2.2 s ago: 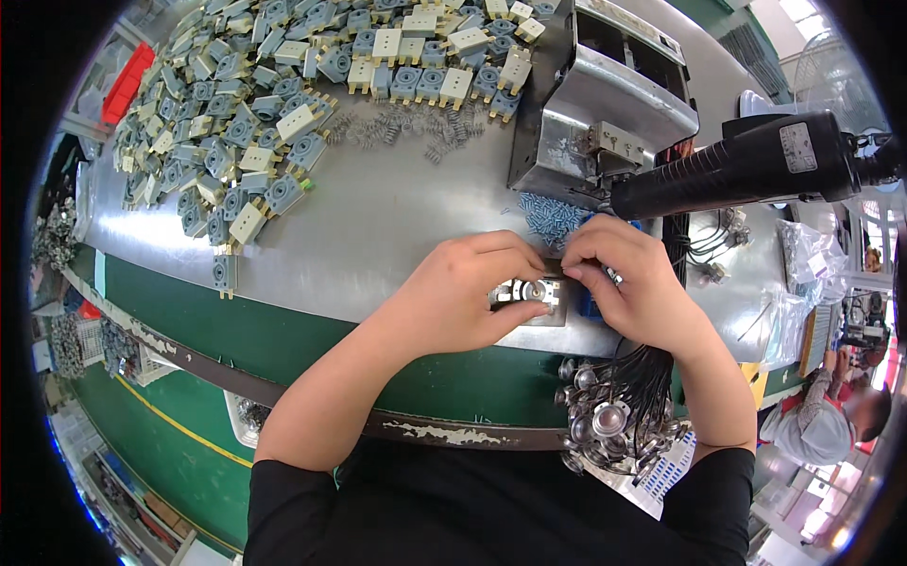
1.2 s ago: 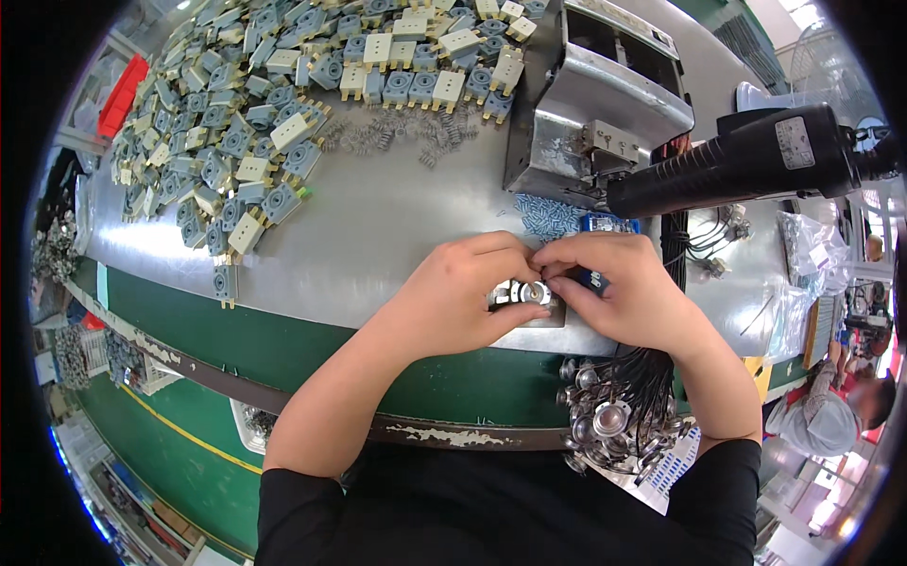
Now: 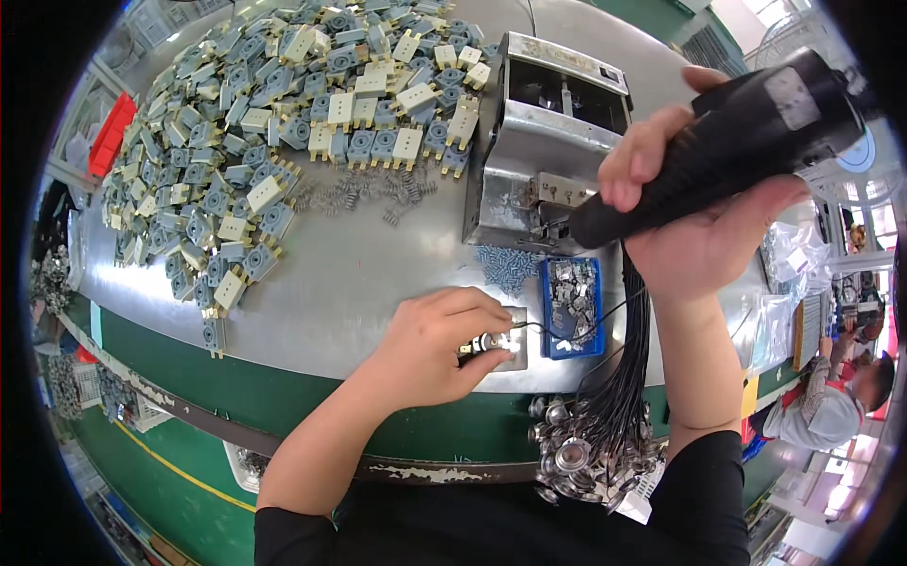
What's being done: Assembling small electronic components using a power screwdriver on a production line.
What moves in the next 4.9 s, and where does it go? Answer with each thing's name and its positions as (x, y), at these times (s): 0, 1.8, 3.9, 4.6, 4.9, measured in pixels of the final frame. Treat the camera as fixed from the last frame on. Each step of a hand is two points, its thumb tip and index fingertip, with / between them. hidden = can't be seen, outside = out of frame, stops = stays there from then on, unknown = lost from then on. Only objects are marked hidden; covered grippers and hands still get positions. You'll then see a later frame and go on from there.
black electric screwdriver: (716, 153) (709, 142) (692, 333) (717, 141) (706, 141)
right hand: (818, 208)/(653, 66) (807, 185)/(669, 60) (761, 417)/(602, 204) (824, 190)/(694, 65) (814, 177)/(681, 62)

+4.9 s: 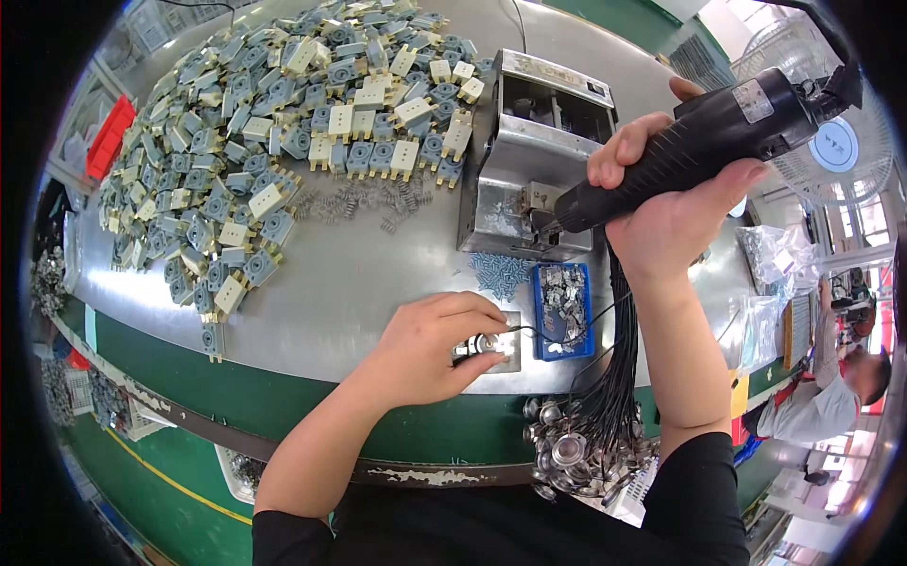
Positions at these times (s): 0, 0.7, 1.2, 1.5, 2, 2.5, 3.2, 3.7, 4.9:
black electric screwdriver: (687, 150) (682, 164) (630, 280) (623, 282) (602, 314) (616, 318) (602, 179) stops
thermostat assembly with metal cap and black lead: (479, 344) (488, 343) (502, 333) (511, 333) (512, 332) (517, 334) (491, 352) (475, 334) (673, 295)
left hand: (493, 359)/(498, 333) (497, 360)/(502, 330) (500, 354)/(496, 331) (504, 357)/(496, 333) (502, 353)/(492, 333) (501, 358)/(497, 335) (497, 374)/(497, 357) (490, 356)/(466, 330) (491, 406)/(467, 384)
right hand: (785, 177)/(662, 77) (785, 204)/(633, 94) (747, 363)/(557, 142) (739, 372)/(556, 152) (704, 420)/(532, 256) (717, 419)/(549, 170) (555, 319)/(558, 264) (508, 363)/(503, 328) (635, 314)/(643, 318)

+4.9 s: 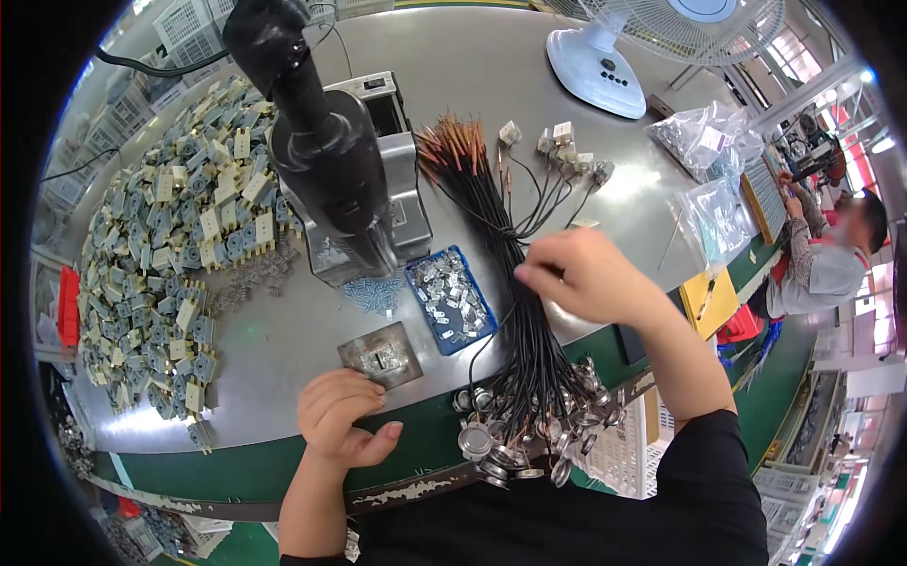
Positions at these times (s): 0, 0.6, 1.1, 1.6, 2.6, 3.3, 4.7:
round metal sensor cap with black lead: (476, 440) (476, 440) (483, 442) (469, 433) (440, 435) (401, 408) (338, 443)
left hand: (402, 418)/(375, 404) (448, 458)/(427, 424) (487, 466)/(467, 429) (467, 452)/(482, 423) (447, 445)/(442, 428) (409, 424)/(414, 402) (359, 442)/(332, 434)
right hand: (528, 273)/(543, 272) (528, 281)/(540, 305) (540, 371)/(541, 353) (544, 394)/(540, 380) (548, 356)/(549, 343) (538, 356)/(527, 349) (387, 422)/(362, 403)

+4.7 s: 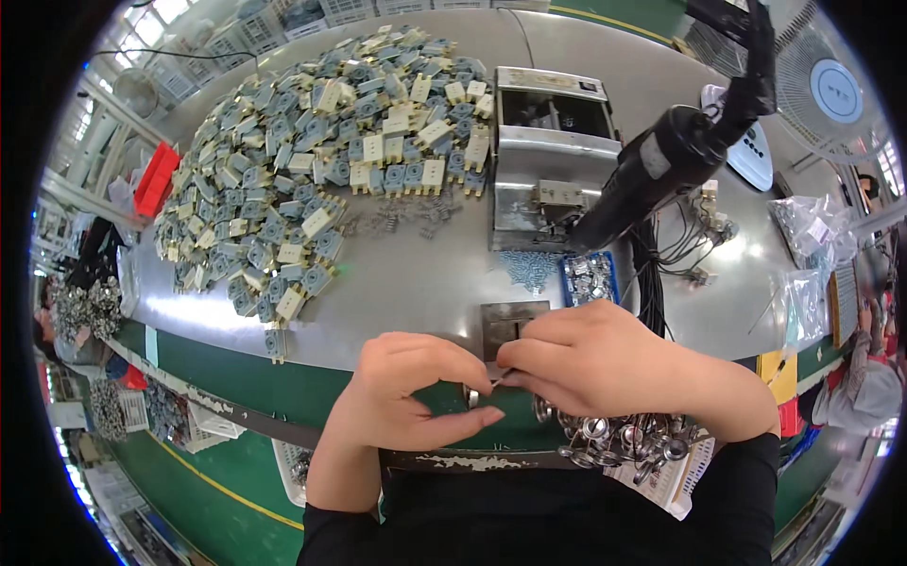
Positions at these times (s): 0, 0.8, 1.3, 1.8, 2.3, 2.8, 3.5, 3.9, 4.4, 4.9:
round metal sensor cap with black lead: (471, 392) (518, 360) (525, 386) (511, 406) (510, 389) (509, 353) (511, 382) (517, 376) (521, 344) (501, 372)
grey switch body with brass terminals: (316, 279) (316, 279) (316, 279) (316, 279) (316, 279) (316, 279) (316, 279) (316, 279) (316, 279) (337, 290)
left hand: (488, 396)/(476, 380) (510, 368)/(532, 333) (517, 399)/(544, 359) (505, 458)/(520, 393) (521, 436)/(505, 375) (489, 346)/(498, 347) (489, 369)/(524, 371) (493, 378)/(522, 366) (525, 354)/(523, 331) (364, 300)/(338, 272)
right hand: (523, 385)/(512, 360) (542, 357)/(541, 347) (555, 378)/(559, 368) (538, 404)/(544, 392) (535, 381)/(540, 368) (544, 369)/(518, 335) (555, 380)/(549, 369) (571, 358)/(527, 347) (570, 362)/(525, 320) (591, 327)/(589, 299)

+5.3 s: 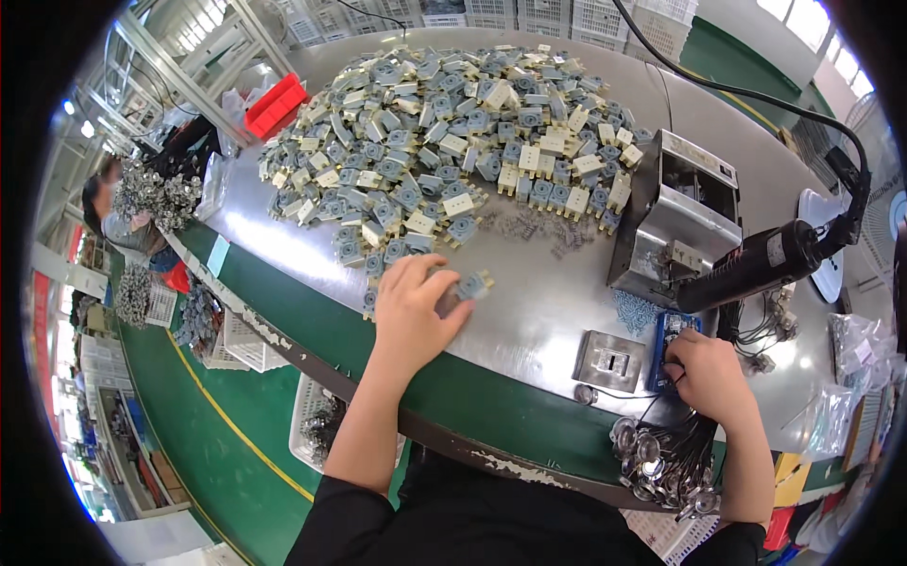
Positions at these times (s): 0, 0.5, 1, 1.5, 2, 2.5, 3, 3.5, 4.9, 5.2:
grey switch body with brass terminals: (472, 286) (540, 336) (608, 360) (604, 364) (611, 363) stops
small coil spring: hidden hidden hidden hidden hidden (554, 251) (575, 297) (592, 332) (579, 303) (592, 327)
left hand: (464, 300)/(457, 277) (523, 351)/(527, 318) (601, 373)/(617, 345) (584, 377)/(606, 354) (608, 385)/(617, 350) (551, 262)/(554, 250) (567, 299)/(567, 294) (583, 342)/(578, 319) (569, 305)/(569, 286) (555, 294)/(561, 276)
right hand: (672, 371)/(678, 363) (676, 369)/(682, 363) (681, 374)/(679, 365) (685, 375)/(687, 366) (681, 391)/(670, 362) (672, 401)/(660, 383) (641, 377)/(637, 364) (608, 344)/(602, 324) (604, 328)/(606, 312) (637, 396)/(643, 380)

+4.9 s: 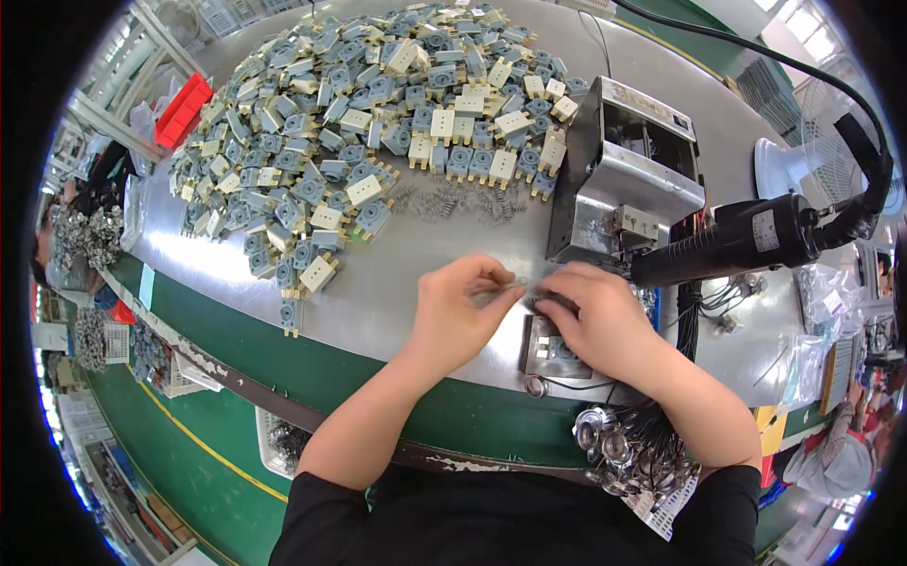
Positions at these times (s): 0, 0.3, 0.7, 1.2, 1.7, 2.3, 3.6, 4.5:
round metal sensor cap with black lead: (536, 385) (536, 385) (547, 402) (599, 306) (553, 339) (558, 347) stops
small coil spring: (516, 286) (534, 313) (557, 347) (564, 347) hidden hidden hidden hidden
left hand: (504, 289)/(502, 268) (486, 282)/(491, 260) (548, 350)/(552, 330) (562, 364)/(563, 343) (562, 358)/(569, 319) (570, 364)/(574, 335) stops
right hand: (548, 313)/(548, 295) (595, 385)/(599, 365) (595, 409)/(595, 400) (656, 340)/(628, 328) (604, 350)/(588, 346) (613, 354)/(604, 345) (604, 331)/(593, 319) (592, 345)/(589, 332)

